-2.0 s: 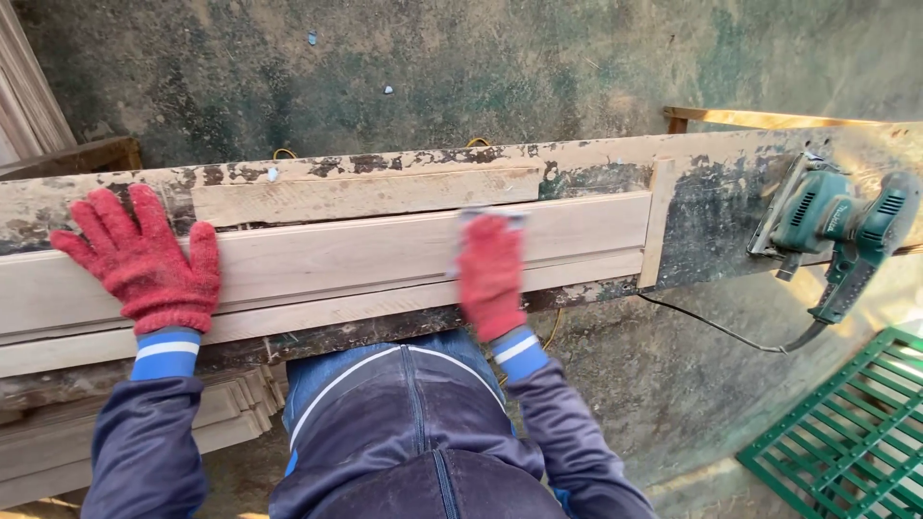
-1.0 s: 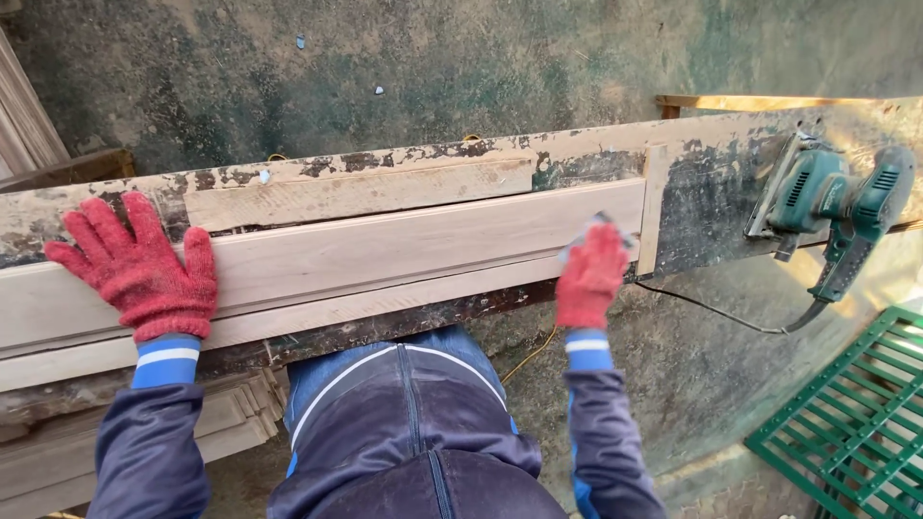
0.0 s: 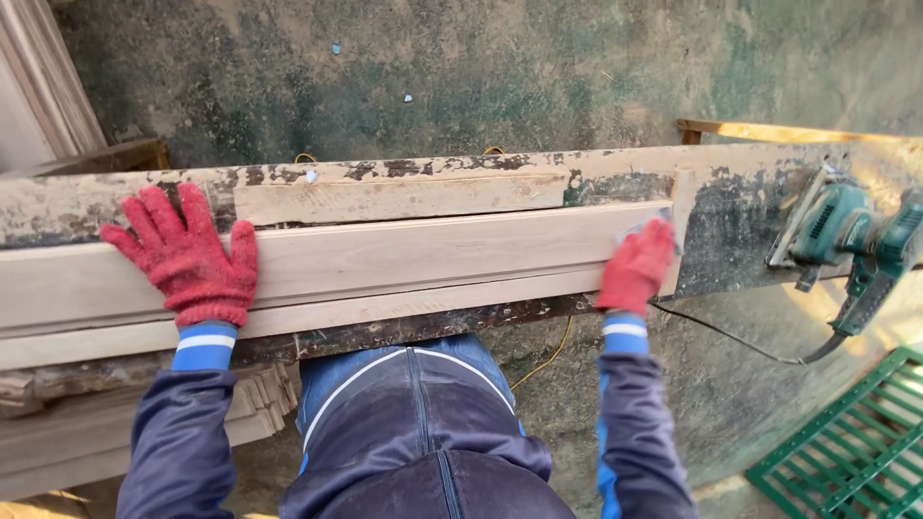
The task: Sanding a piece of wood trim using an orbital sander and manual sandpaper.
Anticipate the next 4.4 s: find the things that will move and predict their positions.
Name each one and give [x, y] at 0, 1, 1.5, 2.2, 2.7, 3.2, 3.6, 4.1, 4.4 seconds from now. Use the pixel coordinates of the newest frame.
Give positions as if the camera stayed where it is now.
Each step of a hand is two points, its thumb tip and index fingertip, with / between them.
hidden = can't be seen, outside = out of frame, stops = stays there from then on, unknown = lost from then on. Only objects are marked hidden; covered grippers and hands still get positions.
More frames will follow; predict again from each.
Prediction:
long pale wood trim board: [260, 268] [275, 272] [226, 289] [208, 282] [213, 268] [220, 276] [215, 278] [222, 269] [229, 273]
folded gray sandpaper: [649, 238] [333, 259] [136, 267] outside outside outside [35, 296] [31, 253] [187, 258]
left hand: [249, 223]/[187, 181] [229, 230]/[159, 189] outside outside outside outside outside outside outside
right hand: [621, 240]/[645, 219] [313, 297]/[305, 259] [122, 304]/[112, 264] outside outside outside [35, 335]/[23, 307] [28, 307]/[24, 260] [175, 296]/[172, 249]

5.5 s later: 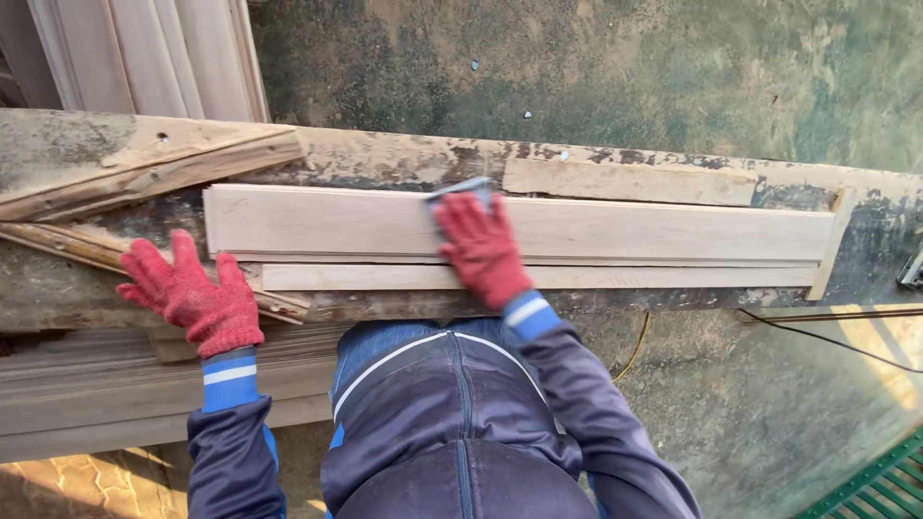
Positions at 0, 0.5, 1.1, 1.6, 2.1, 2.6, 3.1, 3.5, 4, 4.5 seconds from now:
long pale wood trim board: [516, 231] [524, 227] [552, 220] [556, 220] [551, 219] [554, 213] stops
folded gray sandpaper: [461, 206] [670, 202] [772, 228] [800, 252] [720, 240] [718, 224] [727, 214] [676, 216] [707, 215] [749, 222]
left hand: [231, 254]/[194, 235] [500, 198]/[467, 168] [519, 194]/[506, 159] [526, 195]/[509, 160] [521, 191]/[506, 157] [531, 188]/[508, 150] [535, 188]/[505, 154] [537, 183]/[505, 149] [531, 189]/[502, 153] [530, 187]/[503, 150]
right hand: [442, 244]/[440, 203] [633, 232]/[661, 200] [735, 241]/[764, 220] [772, 260]/[785, 242] [707, 257]/[721, 235] [699, 244]/[708, 219] [736, 175]/[746, 147] [641, 182]/[674, 142] [679, 187]/[724, 149] [738, 182]/[785, 164]

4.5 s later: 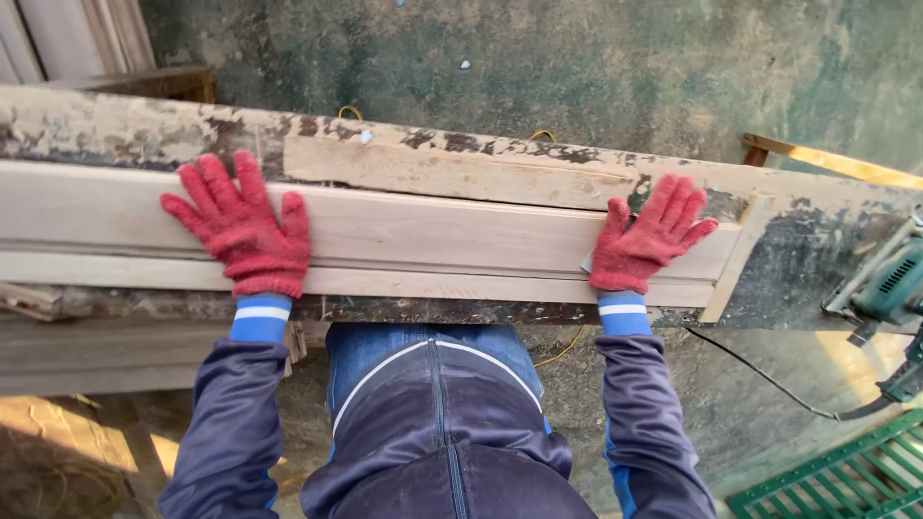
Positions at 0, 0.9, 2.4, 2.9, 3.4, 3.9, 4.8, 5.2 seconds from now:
long pale wood trim board: [303, 225] [288, 225] [305, 229] [310, 217] [307, 216] [319, 218] [390, 234] [374, 231]
folded gray sandpaper: [613, 252] [411, 234] [603, 245] [370, 208] [422, 238] [607, 258] [724, 277] [558, 260]
left hand: [299, 195]/[242, 152] [290, 194]/[235, 150] [304, 185]/[259, 139] [292, 189]/[240, 148] [291, 191]/[256, 147] [290, 194]/[250, 147] [506, 203]/[469, 155] [499, 198]/[466, 151]
right hand: [605, 198]/[668, 179] [324, 215]/[347, 156] [622, 180]/[678, 165] [332, 137]/[370, 81] [395, 178]/[445, 140] [604, 199]/[667, 177] [723, 220]/[778, 200] [500, 239]/[528, 193]

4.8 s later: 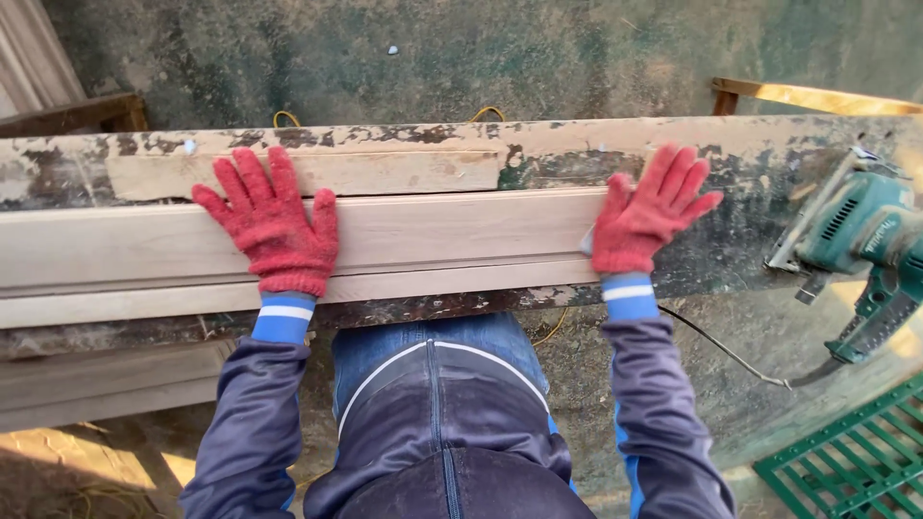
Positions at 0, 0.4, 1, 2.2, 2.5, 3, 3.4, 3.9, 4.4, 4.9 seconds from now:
long pale wood trim board: [187, 245] [165, 245] [139, 246] [181, 251] [169, 252] [164, 250] [159, 250] [158, 250] [155, 256] [125, 251]
folded gray sandpaper: [609, 235] [398, 247] [369, 247] [586, 217] [491, 229] [553, 205] [575, 218] [565, 214] [618, 210] [498, 201]
left hand: [335, 192]/[277, 146] [322, 188]/[270, 143] [312, 189]/[273, 146] [308, 194]/[263, 154] [306, 194]/[262, 152] [303, 191]/[259, 150] [301, 189]/[258, 148] [304, 190]/[260, 149] [296, 195]/[252, 151] [266, 199]/[206, 155]
right hand: [595, 173]/[655, 140] [339, 231]/[343, 179] [322, 227]/[316, 187] [562, 149]/[619, 105] [454, 173]/[499, 126] [536, 124]/[604, 90] [570, 149]/[630, 114] [543, 138]/[604, 97] [605, 220]/[624, 194] [459, 226]/[485, 190]

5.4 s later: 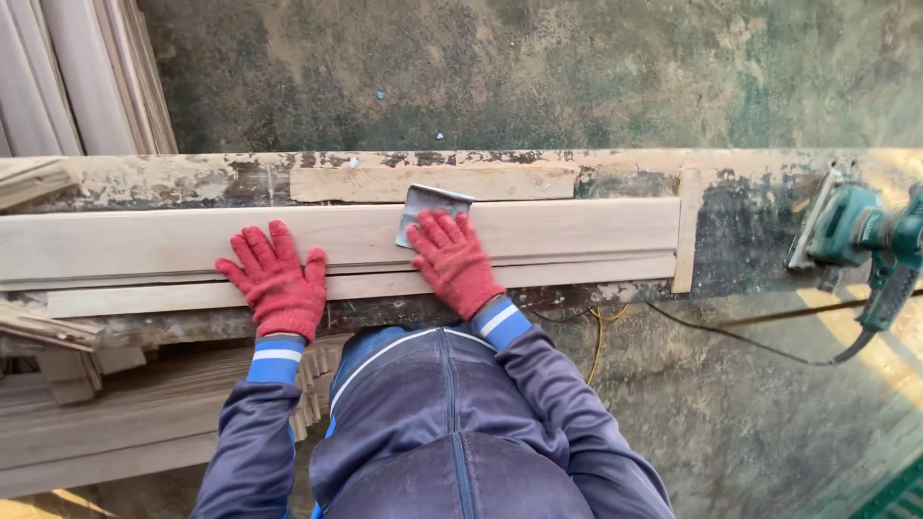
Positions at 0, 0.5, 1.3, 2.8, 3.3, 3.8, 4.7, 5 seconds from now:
long pale wood trim board: [303, 242] [299, 245] [314, 253] [287, 382] [343, 467] [223, 456] [70, 404] [80, 407]
folded gray sandpaper: [434, 218] [541, 226] [545, 121] stops
left hand: [319, 255]/[273, 227] [320, 254]/[272, 219] [382, 272]/[366, 218] [362, 430]/[364, 390] [331, 490]/[336, 468] [212, 465]/[213, 461] [106, 413]/[115, 416] [114, 415]/[117, 421]
right hand: [417, 261]/[417, 227] [537, 254]/[541, 241] [605, 245]/[623, 185] unknown

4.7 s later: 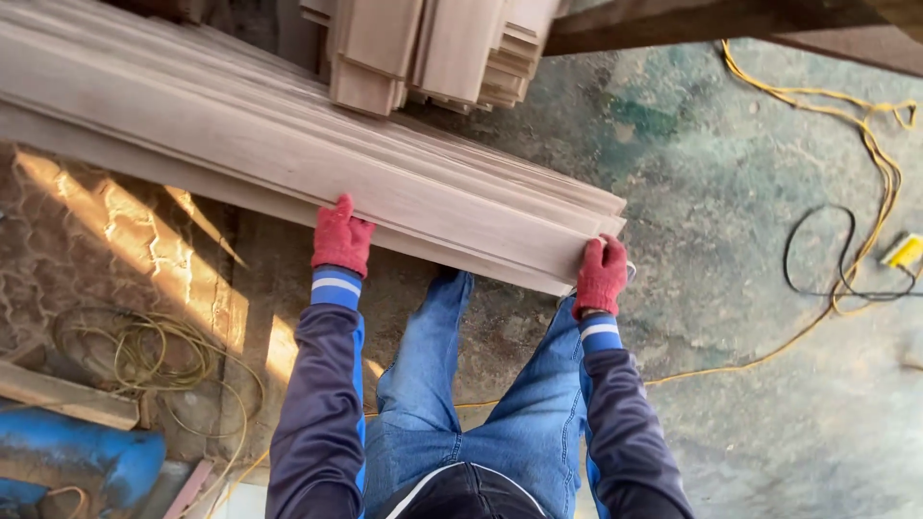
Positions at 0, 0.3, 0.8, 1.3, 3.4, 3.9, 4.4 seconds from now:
long pale wood trim board: [320, 163] [324, 174] [309, 113] [309, 113] hidden hidden hidden
left hand: [343, 196]/[330, 201] [352, 205]/[329, 208] [380, 215]/[363, 188] [459, 244]/[437, 230] unknown
right hand: [592, 238]/[601, 235] [588, 242]/[596, 237] [581, 277]/[591, 273] [648, 363]/[641, 360] outside outside outside

